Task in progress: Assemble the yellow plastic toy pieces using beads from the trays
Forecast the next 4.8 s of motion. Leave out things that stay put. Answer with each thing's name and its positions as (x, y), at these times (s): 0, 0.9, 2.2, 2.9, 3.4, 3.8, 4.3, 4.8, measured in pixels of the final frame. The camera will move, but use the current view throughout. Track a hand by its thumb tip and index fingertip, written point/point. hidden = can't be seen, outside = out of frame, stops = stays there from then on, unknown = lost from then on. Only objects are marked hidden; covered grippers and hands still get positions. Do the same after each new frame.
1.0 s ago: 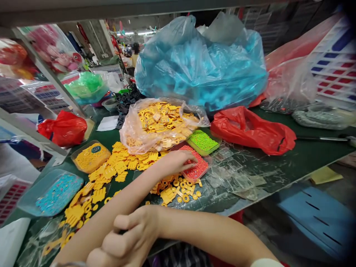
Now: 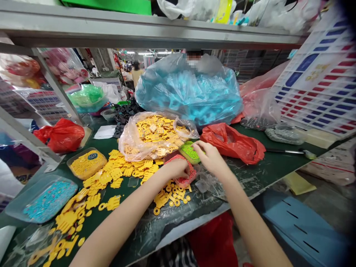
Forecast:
left hand: (193, 174)/(191, 171) (154, 169)/(152, 172) (115, 200)/(118, 202) (109, 193)/(111, 198) (104, 191)/(108, 197) (89, 178)/(91, 183) (104, 180)/(106, 183) (115, 205)/(122, 200)
right hand: (192, 148)/(188, 150) (195, 155)/(197, 155) (122, 203)/(127, 203) (121, 201)/(125, 201) (120, 200)/(125, 200) (120, 202)/(125, 202) stops

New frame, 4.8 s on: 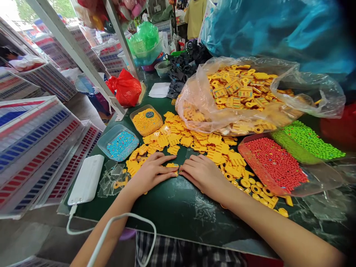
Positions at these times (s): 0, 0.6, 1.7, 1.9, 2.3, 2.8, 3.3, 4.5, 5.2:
left hand: (174, 173)/(180, 169) (175, 167)/(173, 169) (172, 166)/(172, 163) (173, 166)/(171, 165) (175, 168)/(171, 169) (170, 165)/(169, 166) (172, 165)/(170, 167) (173, 173)/(175, 174) (165, 163)/(169, 161)
right hand: (180, 171)/(183, 174) (179, 172)/(182, 175) (177, 175)/(180, 175) (177, 175)/(180, 176) (178, 175)/(181, 176) (178, 174)/(180, 175) (178, 166)/(176, 170) (179, 170)/(178, 171) (175, 185)/(178, 187)

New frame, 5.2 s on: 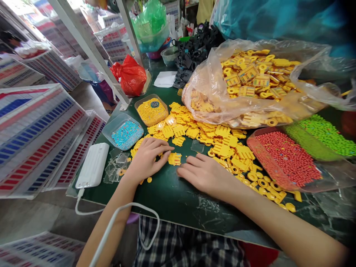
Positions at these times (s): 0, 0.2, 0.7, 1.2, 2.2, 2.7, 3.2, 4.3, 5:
left hand: (170, 152)/(174, 151) (165, 146)/(170, 146) (171, 132)/(174, 130) (179, 144)/(181, 142) (170, 139)/(174, 132) (164, 137)/(167, 131) (210, 155)/(212, 153) (228, 169)/(224, 171) (133, 124)/(138, 126)
right hand: (180, 174)/(182, 177) (173, 197)/(177, 200) (173, 200)/(177, 203) (170, 205)/(172, 203) (169, 211)/(171, 204) (168, 216)/(167, 210) outside/(161, 257) unknown

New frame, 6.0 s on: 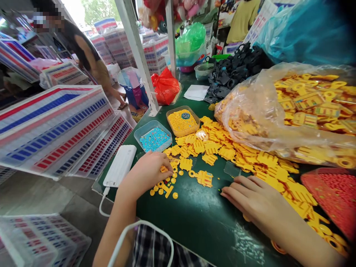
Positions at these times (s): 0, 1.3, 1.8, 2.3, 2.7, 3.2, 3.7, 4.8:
yellow plastic toy piece with ring handle: (203, 178) (203, 178) (209, 178) (211, 177) (209, 178) (209, 180) (210, 181) (213, 184)
left hand: (170, 171)/(171, 176) (220, 171)/(214, 172) (215, 185)/(211, 185) (198, 166)/(197, 166) (204, 176)/(206, 172) (210, 187)/(213, 171) (208, 185)/(213, 171) (207, 181)/(214, 174)
right hand: (229, 191)/(226, 197) (232, 180)/(235, 184) (224, 188)/(222, 190) (232, 177)/(223, 182) (232, 179)/(223, 181) (220, 190)/(216, 191) (219, 190)/(216, 193) (221, 193)/(218, 196)

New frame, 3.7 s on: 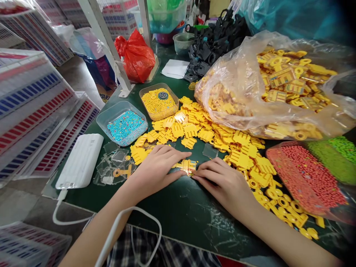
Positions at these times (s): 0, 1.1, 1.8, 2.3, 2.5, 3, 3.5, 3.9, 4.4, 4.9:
yellow plastic toy piece with ring handle: (187, 167) (191, 169) (188, 169) (188, 169) (188, 169) (190, 169) (192, 173) (194, 171) (193, 169) (192, 168)
left hand: (185, 172)/(191, 156) (184, 167)/(191, 159) (137, 170)/(137, 170) (149, 166)/(147, 165) (152, 165)/(150, 165) (186, 159)/(183, 162) (206, 165)/(198, 167) (208, 165)/(203, 165) (206, 161)/(200, 165) (193, 169)/(191, 172)
right hand: (196, 176)/(193, 178) (198, 178)/(196, 180) (202, 181)/(199, 182) (200, 181)/(203, 181) (201, 178)/(203, 180) (202, 175)/(205, 177) (205, 176)/(199, 176) (210, 176)/(200, 177) (209, 171)/(202, 173) (203, 181)/(199, 183)

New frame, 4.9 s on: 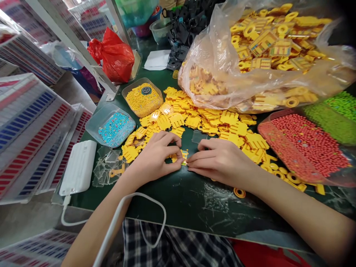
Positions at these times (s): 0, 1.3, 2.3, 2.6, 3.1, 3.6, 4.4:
left hand: (181, 158)/(179, 161) (183, 158)/(181, 161) (183, 155)/(180, 159) (173, 146)/(170, 151) (174, 157)/(174, 159) (172, 152)/(171, 155) (170, 148)/(168, 153)
right hand: (189, 168)/(189, 170) (189, 166)/(191, 168) (189, 166)/(192, 169) (189, 165)/(192, 166) (187, 164)/(188, 166) (181, 161)/(181, 161) (185, 154)/(181, 154)

